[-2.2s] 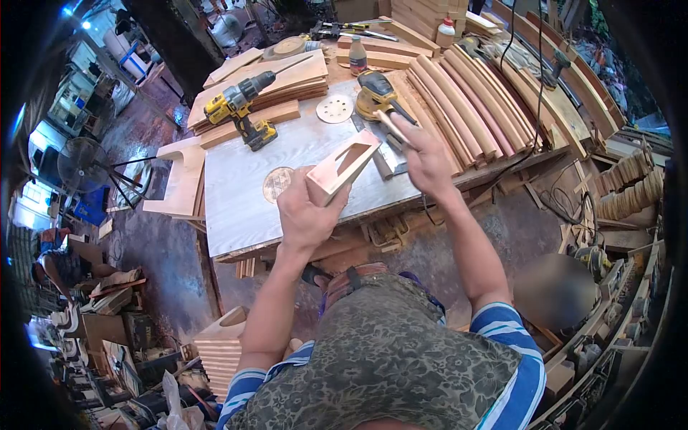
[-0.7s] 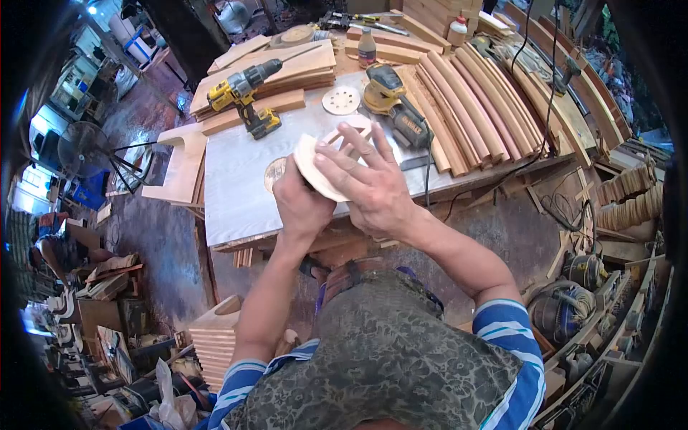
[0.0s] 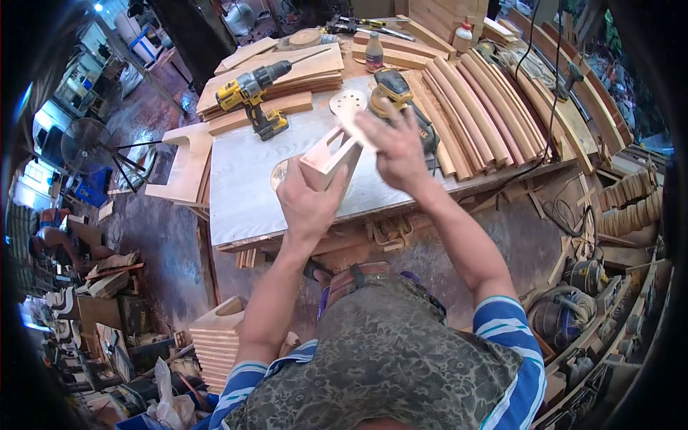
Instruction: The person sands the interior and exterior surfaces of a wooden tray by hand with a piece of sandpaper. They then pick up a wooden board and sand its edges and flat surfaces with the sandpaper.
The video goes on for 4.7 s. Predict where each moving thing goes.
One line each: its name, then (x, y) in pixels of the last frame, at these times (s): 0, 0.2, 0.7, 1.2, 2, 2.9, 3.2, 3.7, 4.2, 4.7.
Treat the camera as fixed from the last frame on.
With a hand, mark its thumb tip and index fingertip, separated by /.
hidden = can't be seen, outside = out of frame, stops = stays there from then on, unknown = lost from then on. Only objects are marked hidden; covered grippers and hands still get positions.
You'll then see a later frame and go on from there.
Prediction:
hollow wooden box with angled cutout: (331, 156) (345, 143) (343, 172) (341, 177) (359, 170) (320, 201) stops
folded perforated sandpaper disc: (358, 126) (322, 172) (396, 133) (393, 119) (396, 136) (383, 169) (375, 160) (373, 162) (374, 168) (395, 167)
left hand: (344, 167)/(317, 156) (346, 170)/(318, 156) (351, 190)/(323, 173) (346, 197)/(320, 182) (364, 190)/(338, 172) (348, 205)/(349, 173) (350, 200)/(347, 168) (350, 198)/(348, 167) (351, 199)/(346, 168) (375, 191)/(352, 168)
right hand: (380, 139)/(354, 116) (360, 172)/(321, 157) (414, 148)/(401, 129) (400, 130)/(387, 130) (404, 153)/(396, 126) (397, 189)/(383, 164) (387, 180)/(374, 156) (381, 174)/(370, 151) (385, 181)/(371, 160) (400, 176)/(395, 171)

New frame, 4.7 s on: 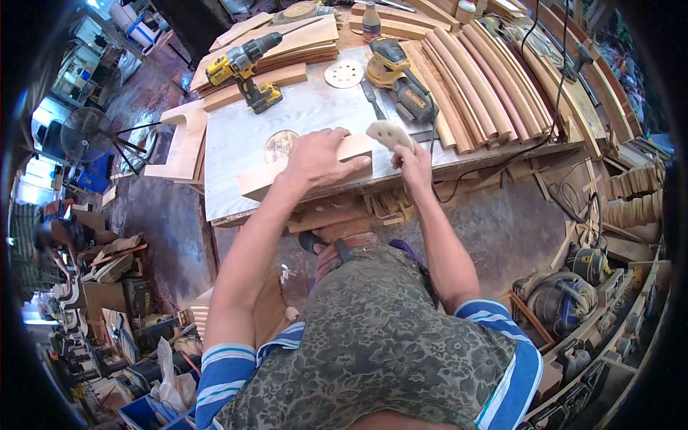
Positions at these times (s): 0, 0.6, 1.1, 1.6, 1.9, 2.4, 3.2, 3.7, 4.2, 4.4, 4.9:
folded perforated sandpaper disc: (390, 137) (406, 159) (374, 139) (380, 134) (388, 135) (382, 149) (365, 146) (394, 151) (378, 138) (389, 141) (375, 136)
left hand: (367, 161)/(344, 137) (367, 146)/(353, 142) (362, 162)/(353, 139) (362, 162)/(355, 140) (363, 161)/(356, 139) (363, 161)/(357, 141) (358, 157)/(351, 144) (364, 164)/(356, 136) stops
right hand: (395, 146)/(390, 141) (417, 162)/(411, 158) (376, 146)/(373, 144) (377, 142)/(375, 142) (392, 145)/(383, 139) (381, 150)/(374, 150) (372, 169)/(376, 139) (387, 169)/(386, 162) (379, 147)/(375, 145) (390, 144)/(383, 142) (376, 146)/(371, 141)

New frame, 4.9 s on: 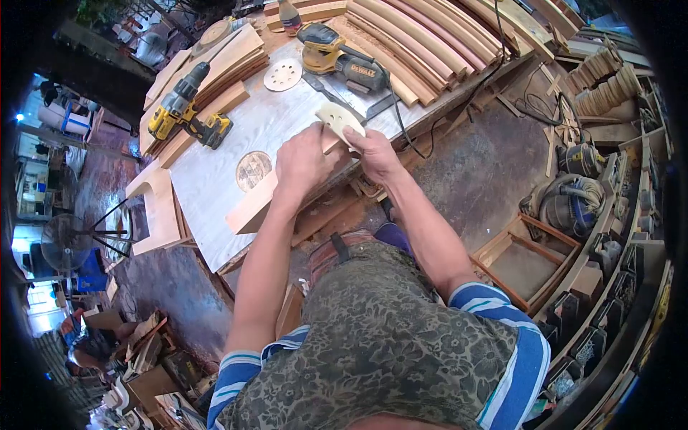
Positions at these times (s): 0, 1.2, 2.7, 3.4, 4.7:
hollow wooden box with angled cutout: (288, 183) (276, 168) (276, 167) (277, 168) (285, 166)
folded perforated sandpaper disc: (340, 121) (339, 137) (338, 139) (346, 146) (348, 139)
left hand: (339, 152)/(322, 134) (333, 175)/(318, 152) stops
right hand: (345, 131)/(337, 128) (352, 159)/(345, 142) (359, 153)/(335, 135) (357, 160)/(336, 143) (355, 152)/(339, 136)

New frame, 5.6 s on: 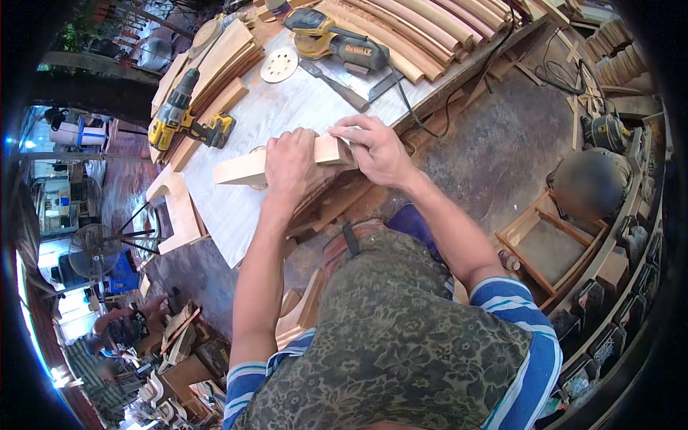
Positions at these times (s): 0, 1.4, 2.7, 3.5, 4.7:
folded perforated sandpaper disc: (342, 134) (340, 130) (338, 133) (337, 131) (350, 101)
right hand: (357, 144)/(331, 133) (348, 156)/(331, 144) (348, 161)/(329, 149) (348, 151)/(329, 137) (362, 120)/(341, 106)

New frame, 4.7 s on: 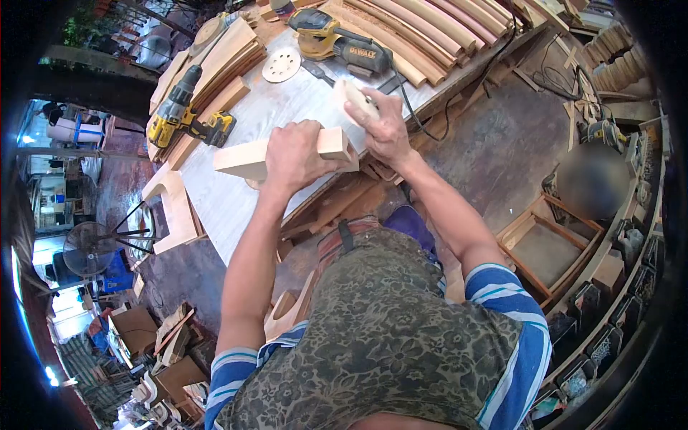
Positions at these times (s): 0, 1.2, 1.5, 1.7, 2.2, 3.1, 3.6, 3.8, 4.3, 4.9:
hollow wooden box with angled cutout: (284, 157) (240, 159) (245, 165) (264, 159) (260, 161) (266, 158) (266, 159) (263, 158) (262, 158) (269, 150)
folded perforated sandpaper disc: (355, 102) (287, 104) (295, 102) (294, 91) (276, 95) (277, 97) (280, 95) (268, 96) (273, 92) (291, 90)
left hand: (342, 166)/(314, 142) (174, 149)/(189, 135) (267, 154)/(231, 120) (291, 160)/(260, 133) (300, 150)/(263, 123) (305, 140)/(258, 122) (302, 139)/(254, 120) (302, 136)/(253, 116) (303, 136)/(255, 128) (304, 137)/(253, 128)
right hand: (366, 121)/(346, 107) (301, 114)/(280, 94) (311, 113)/(284, 96) (315, 115)/(278, 97) (299, 103)/(258, 95) (303, 102)/(263, 100) (300, 95)/(258, 96) (299, 93)/(259, 97) (294, 87)/(266, 98) (302, 98)/(267, 84)

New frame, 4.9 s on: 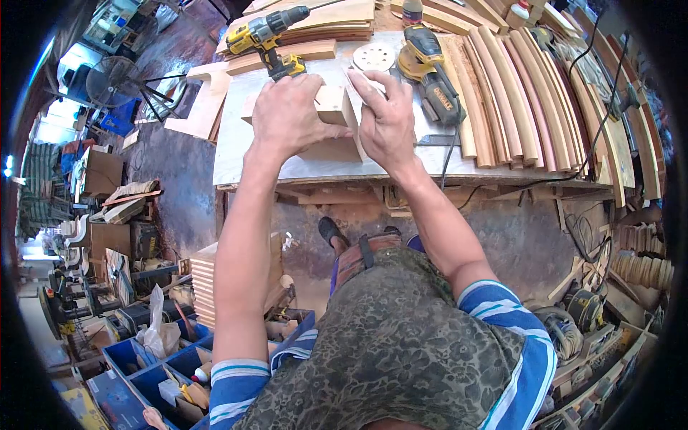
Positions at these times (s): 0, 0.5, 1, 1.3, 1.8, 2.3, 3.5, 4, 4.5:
folded perforated sandpaper disc: (362, 92) (345, 83) (347, 84) (363, 74) (355, 67) (349, 60) stops
left hand: (345, 134)/(312, 98) (343, 126)/(316, 92) (346, 125)/(316, 89) (347, 126)/(315, 90) (349, 113)/(318, 78) (348, 108)/(318, 73) stops
right hand: (367, 104)/(348, 74) (354, 104)/(331, 79) (354, 107)/(338, 87) (362, 101)/(348, 76) (358, 93)/(340, 69) (352, 89)/(334, 64) (355, 86)/(340, 66) (357, 82)/(337, 61) (356, 84)/(340, 58)

